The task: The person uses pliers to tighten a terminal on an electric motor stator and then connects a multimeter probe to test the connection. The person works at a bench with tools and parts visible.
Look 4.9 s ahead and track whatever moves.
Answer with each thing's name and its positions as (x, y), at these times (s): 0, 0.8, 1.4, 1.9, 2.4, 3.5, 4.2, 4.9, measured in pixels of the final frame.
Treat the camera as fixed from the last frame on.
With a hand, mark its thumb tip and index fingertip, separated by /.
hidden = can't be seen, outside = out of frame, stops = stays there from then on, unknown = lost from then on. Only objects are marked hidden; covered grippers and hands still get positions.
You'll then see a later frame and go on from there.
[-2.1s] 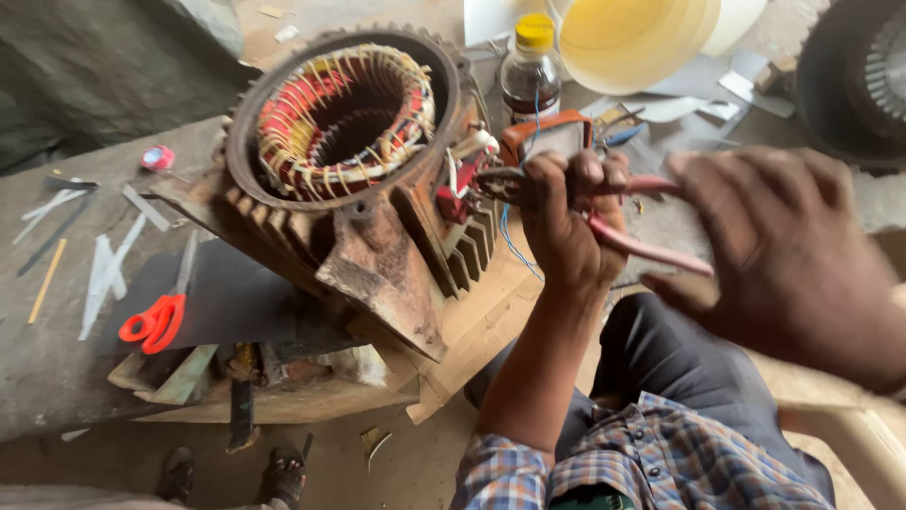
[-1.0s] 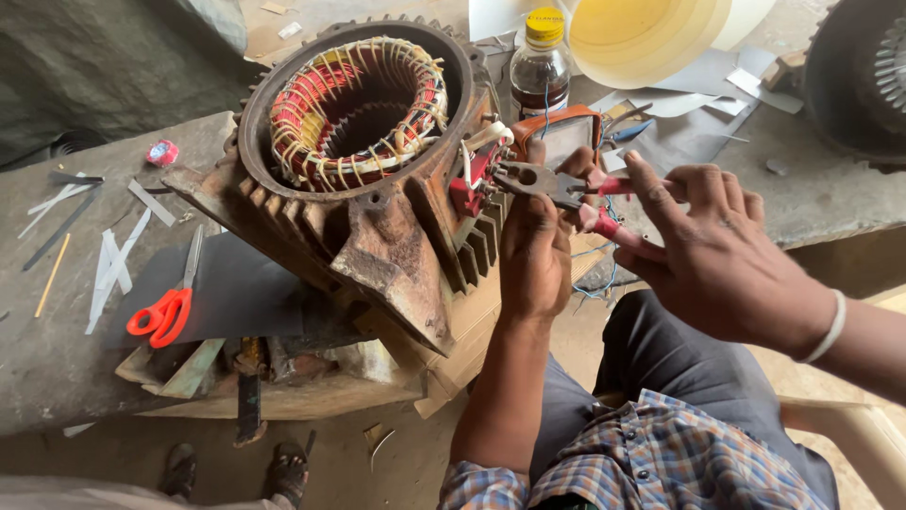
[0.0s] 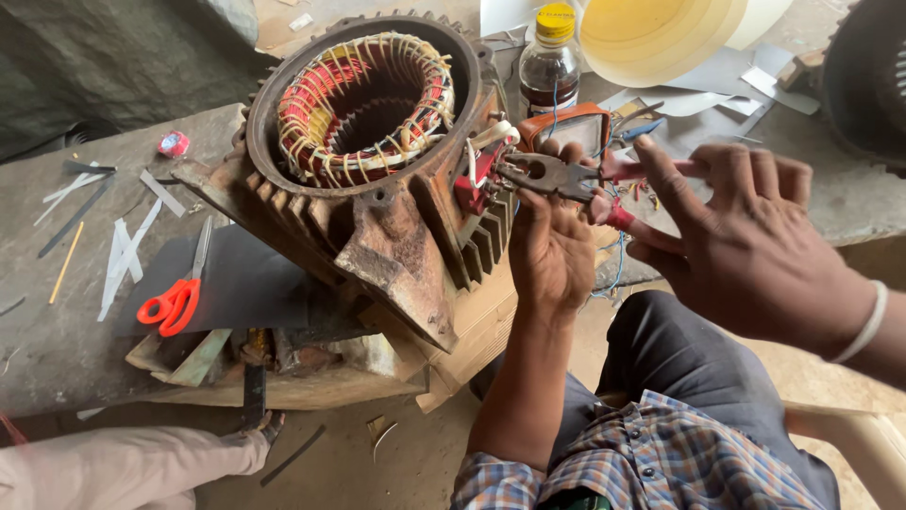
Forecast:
red-handled pliers: (597, 187) (597, 199) (598, 205) (599, 208) (592, 203) (593, 196) (591, 201) (597, 205)
left hand: (524, 195)/(538, 149) (522, 199)/(544, 148) (530, 173)/(541, 158) (526, 197)/(545, 162) (516, 198)/(534, 159) (523, 200)/(531, 156) (517, 201)/(536, 154) (523, 184)/(531, 159)
right hand: (637, 251)/(647, 154) (631, 236)/(634, 157) (661, 214)/(614, 244) (633, 279)/(629, 182) (626, 272)/(615, 172) (630, 257)/(628, 156) (615, 267)/(625, 160) (660, 248)/(612, 230)

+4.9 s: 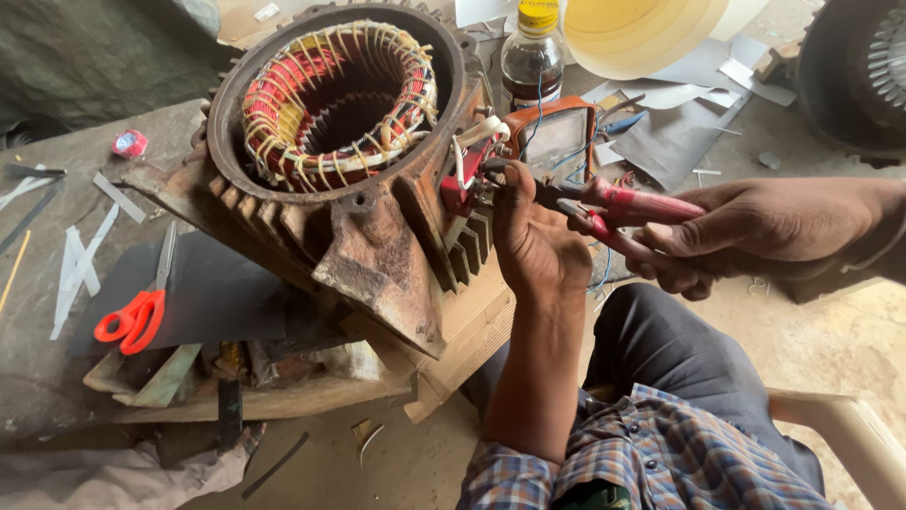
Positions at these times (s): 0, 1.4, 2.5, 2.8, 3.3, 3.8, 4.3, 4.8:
red-handled pliers: (592, 205) (589, 206) (589, 196) (584, 199) (584, 202) (583, 206) (586, 204) (612, 204)
left hand: (514, 184)/(521, 157) (504, 193)/(529, 172) (510, 201)/(525, 142) (511, 204)/(526, 147) (505, 205)/(526, 165) (499, 196)/(516, 166) (503, 187)/(520, 173) (553, 186)/(556, 161)
right hand: (660, 250)/(607, 230) (630, 263)/(617, 206) (629, 251)/(649, 150) (623, 253)/(636, 156) (614, 251)/(608, 173) (607, 277)/(585, 200) (610, 264)/(566, 193) (643, 259)/(628, 188)

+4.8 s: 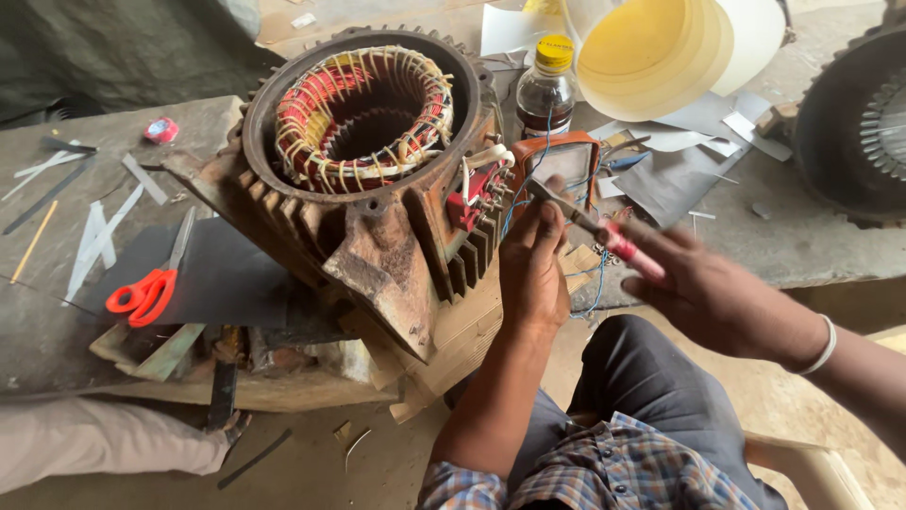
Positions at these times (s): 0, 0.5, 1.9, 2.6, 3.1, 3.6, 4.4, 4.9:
red-handled pliers: (602, 234) (596, 202) (591, 211) (590, 229) (592, 206) (584, 206) stops
left hand: (549, 212)/(555, 190) (531, 202)/(527, 162) (526, 203)/(541, 157) (533, 216)/(541, 179) (526, 203)/(546, 159) (518, 200)/(540, 152) (523, 204)/(532, 175) (519, 198)/(542, 155)
right hand: (625, 287)/(618, 220) (622, 255)/(645, 163) (608, 264)/(615, 182) (639, 270)/(612, 245) (609, 252)/(639, 160) (611, 252)/(621, 168) (644, 252)/(596, 229) (609, 272)/(620, 175)

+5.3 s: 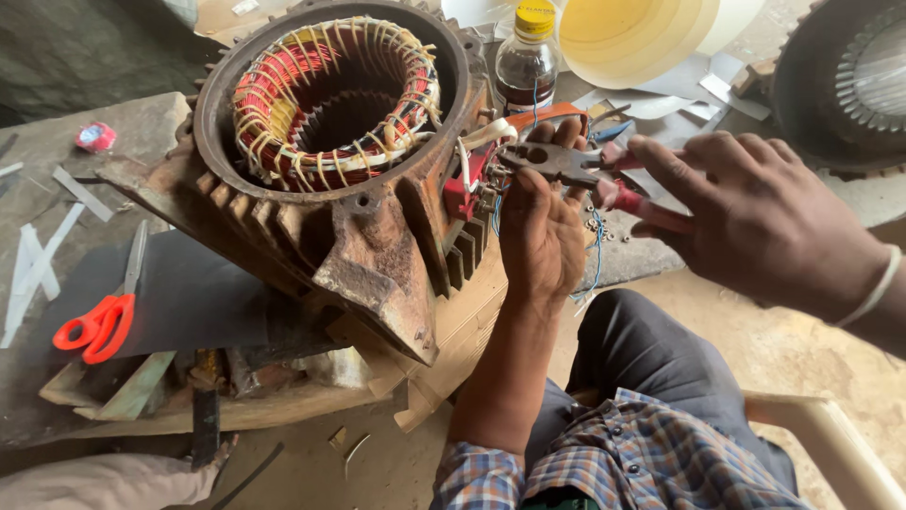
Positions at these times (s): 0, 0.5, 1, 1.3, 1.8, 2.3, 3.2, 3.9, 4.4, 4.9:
red-handled pliers: (602, 174) (601, 184) (598, 187) (605, 180) (618, 202) (604, 180) (605, 192) (610, 184) (604, 177) (607, 174)
left hand: (533, 181)/(543, 134) (540, 193)/(540, 148) (534, 176)/(548, 133) (537, 194)/(541, 156) (552, 194)/(566, 165) (537, 181)/(554, 125) (534, 183)/(545, 165) (535, 178)/(546, 153) (535, 176)/(540, 151) (536, 167)/(544, 158)
right hand: (645, 238)/(636, 149) (667, 241)/(621, 200) (639, 261)/(605, 208) (674, 231)/(620, 223) (659, 261)/(653, 245) (630, 234)/(658, 138) (665, 229)/(664, 256) (664, 222)/(702, 238) (660, 224)/(686, 238) (657, 220)/(646, 220)

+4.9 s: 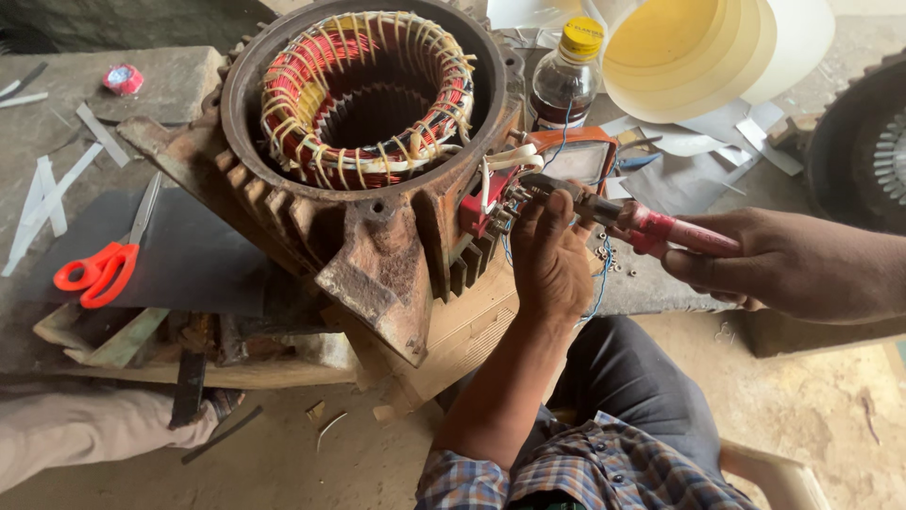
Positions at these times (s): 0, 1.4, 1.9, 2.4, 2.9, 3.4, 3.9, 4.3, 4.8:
red-handled pliers: (626, 218) (622, 210) (624, 211) (627, 210) (618, 217) (635, 233) (628, 217) (630, 222) (640, 230)
left hand: (556, 200)/(566, 190) (557, 215)/(570, 168) (557, 217)/(565, 164) (541, 217)/(569, 163) (547, 207)/(553, 164) (581, 210)/(585, 171) (557, 206)/(558, 168) (548, 209)/(568, 167) (547, 205)/(564, 178)
right hand: (668, 272)/(657, 268) (619, 273)/(671, 191) (623, 280)/(668, 198) (697, 257)/(662, 188) (634, 298)/(632, 268) (663, 297)/(638, 262) (651, 281)/(648, 214) (637, 294)/(634, 213) (664, 297)/(652, 235)

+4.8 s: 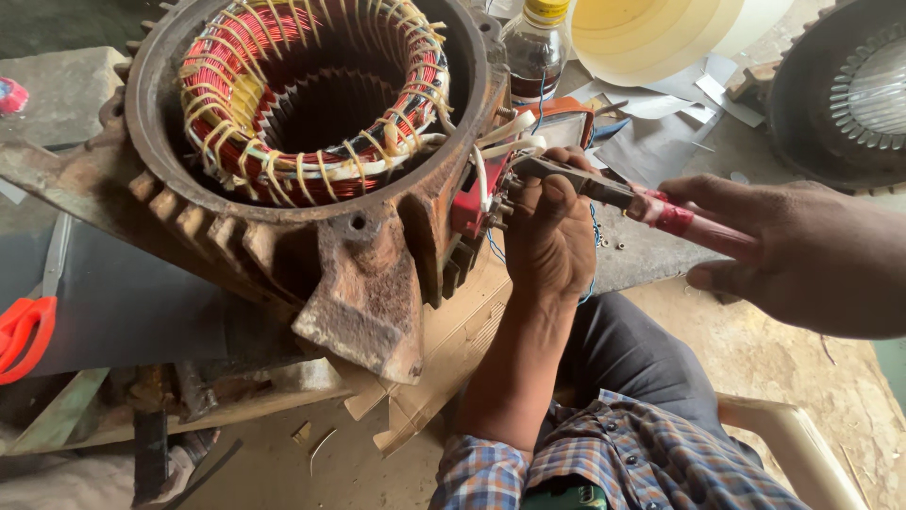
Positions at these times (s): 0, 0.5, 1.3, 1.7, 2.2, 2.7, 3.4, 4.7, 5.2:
red-handled pliers: (634, 203) (620, 207) (757, 194) stops
blue multimeter probe wires: (595, 241) (595, 241) (595, 241) (594, 210) (608, 215) (572, 278) (589, 270) (590, 249) (591, 255)
left hand: (552, 191)/(562, 157) (561, 187)/(562, 162) (591, 227)/(583, 211) (617, 83)/(586, 41) (622, 205)/(641, 164) (546, 226)/(546, 209) (542, 211)/(568, 177) (545, 205)/(569, 176) (547, 204)/(565, 179)
right hand: (687, 276)/(660, 208) (692, 269)/(653, 214) (706, 221)/(712, 196) (647, 169)/(643, 158) (644, 135)/(651, 123) (596, 171)/(583, 151) (589, 167)/(585, 144) (575, 199)/(570, 168) (573, 202)/(570, 171)

